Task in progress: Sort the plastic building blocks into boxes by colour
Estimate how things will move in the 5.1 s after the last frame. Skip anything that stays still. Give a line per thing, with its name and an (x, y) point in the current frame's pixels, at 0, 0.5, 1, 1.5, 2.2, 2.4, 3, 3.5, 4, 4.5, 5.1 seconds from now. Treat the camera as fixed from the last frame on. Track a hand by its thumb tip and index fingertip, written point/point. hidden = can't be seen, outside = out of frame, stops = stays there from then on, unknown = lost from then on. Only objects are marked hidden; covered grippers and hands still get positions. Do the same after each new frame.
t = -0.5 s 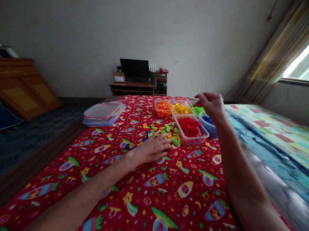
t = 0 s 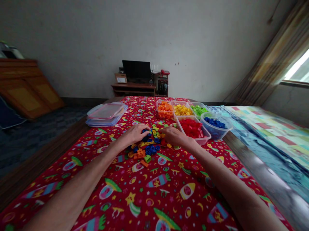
handful of green blocks: hidden hidden hidden hidden hidden (163, 128) (161, 127) (165, 124) (160, 132) (162, 126) (199, 107)
left hand: (148, 132)/(150, 132) (152, 138)/(157, 134) (149, 136)/(151, 137) (149, 130)/(151, 129) (150, 131)/(152, 130) (150, 138)/(154, 133) (153, 138)/(158, 134) (154, 136)/(156, 132) (157, 125)/(159, 124) (149, 118)/(144, 105) (137, 122)/(141, 120)
right hand: (167, 136)/(159, 135) (164, 133)/(162, 132) (168, 131)/(169, 133) (168, 127)/(167, 126) (166, 131)/(161, 130) (167, 131)/(162, 130) (163, 132)/(159, 125) (161, 118)/(163, 120) unknown

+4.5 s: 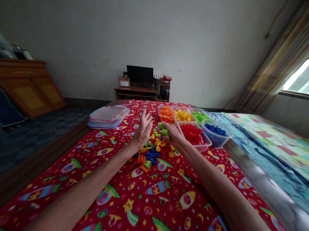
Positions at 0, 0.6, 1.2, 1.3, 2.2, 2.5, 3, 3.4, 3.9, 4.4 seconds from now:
handful of green blocks: (164, 131) (200, 113) (200, 113) hidden hidden hidden hidden hidden hidden hidden
left hand: (151, 122)/(147, 109) (139, 126)/(142, 124) (139, 129)/(141, 127) (140, 130)/(142, 128) (149, 140)/(154, 140) (150, 141)/(153, 140) (151, 142)/(152, 142) (148, 148)/(150, 148) (143, 148)/(145, 150) (149, 141)/(147, 141)
right hand: (160, 120)/(162, 125) (199, 107)/(199, 108) (161, 122)/(161, 125) (154, 130)/(154, 131) (161, 140)/(156, 139) (158, 142)/(153, 141) (162, 138)/(159, 138) (160, 145)/(159, 145) (155, 148)/(155, 148) (159, 136)/(161, 139)

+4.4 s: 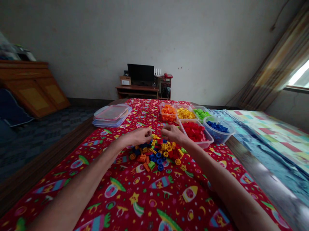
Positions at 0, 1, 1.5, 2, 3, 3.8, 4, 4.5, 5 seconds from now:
handful of green blocks: hidden hidden (150, 130) (164, 136) hidden (201, 113) (201, 113) hidden hidden
left hand: (152, 138)/(150, 138) (151, 147)/(150, 149) (150, 122)/(152, 125) (158, 121)/(159, 114) (143, 131)/(146, 132) stops
right hand: (161, 133)/(164, 137) (160, 141)/(159, 140) (160, 129)/(160, 132) (157, 126)/(160, 130) unknown

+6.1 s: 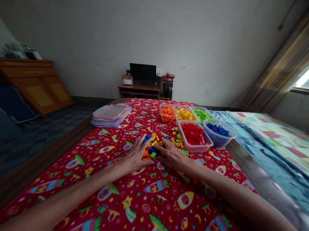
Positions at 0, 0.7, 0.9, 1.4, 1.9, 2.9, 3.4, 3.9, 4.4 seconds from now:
handful of yellow blocks: hidden hidden hidden hidden hidden hidden (162, 130) (158, 135) (156, 136)
pile of mixed-colour blocks: (154, 148) (160, 146) (159, 146) stops
left hand: (153, 162)/(151, 139) (155, 137)/(156, 135) (157, 142)/(157, 139) (153, 135)/(152, 135) (147, 130)/(148, 131) (154, 138)/(156, 136) (153, 139)/(151, 139) (152, 126)/(150, 126) (150, 126)/(154, 120)

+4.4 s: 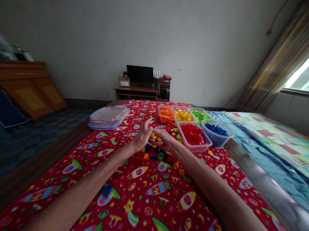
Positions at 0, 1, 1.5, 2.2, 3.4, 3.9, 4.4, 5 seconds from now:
handful of yellow blocks: (156, 137) (183, 115) (183, 115) hidden hidden hidden hidden hidden
handful of yellow blocks: hidden hidden hidden hidden hidden (148, 133) (157, 137) (183, 114)
left hand: (150, 127)/(154, 122) (144, 136)/(148, 135) (140, 143)/(146, 137) (147, 144)/(152, 145) (144, 151)/(144, 148) (151, 136)/(151, 136) (153, 131)/(154, 129) (142, 133)/(145, 134)
right hand: (149, 129)/(152, 132) (179, 101)/(180, 102) (163, 132)/(160, 135) (155, 145)/(154, 145) (156, 136)/(157, 140) (152, 130)/(150, 138) (152, 131)/(154, 134) (178, 107)/(180, 108)

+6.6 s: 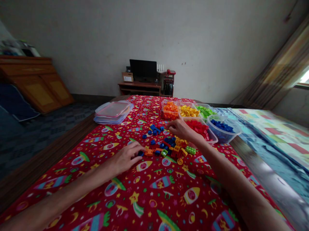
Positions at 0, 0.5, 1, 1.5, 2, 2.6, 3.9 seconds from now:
pile of mixed-colour blocks: (167, 144) (169, 140) (167, 141) (158, 142) stops
left hand: (141, 155)/(145, 153) (186, 162)/(189, 155) (163, 138)/(165, 140) (152, 129)/(154, 126) (154, 129)/(155, 124) (153, 131)/(156, 128) (150, 130)/(154, 129)
right hand: (171, 128)/(168, 133) (182, 118)/(176, 120) (182, 125)/(175, 126) (168, 140)/(162, 136) (169, 137)/(164, 132) (168, 133)/(164, 136) (163, 145)/(160, 144)

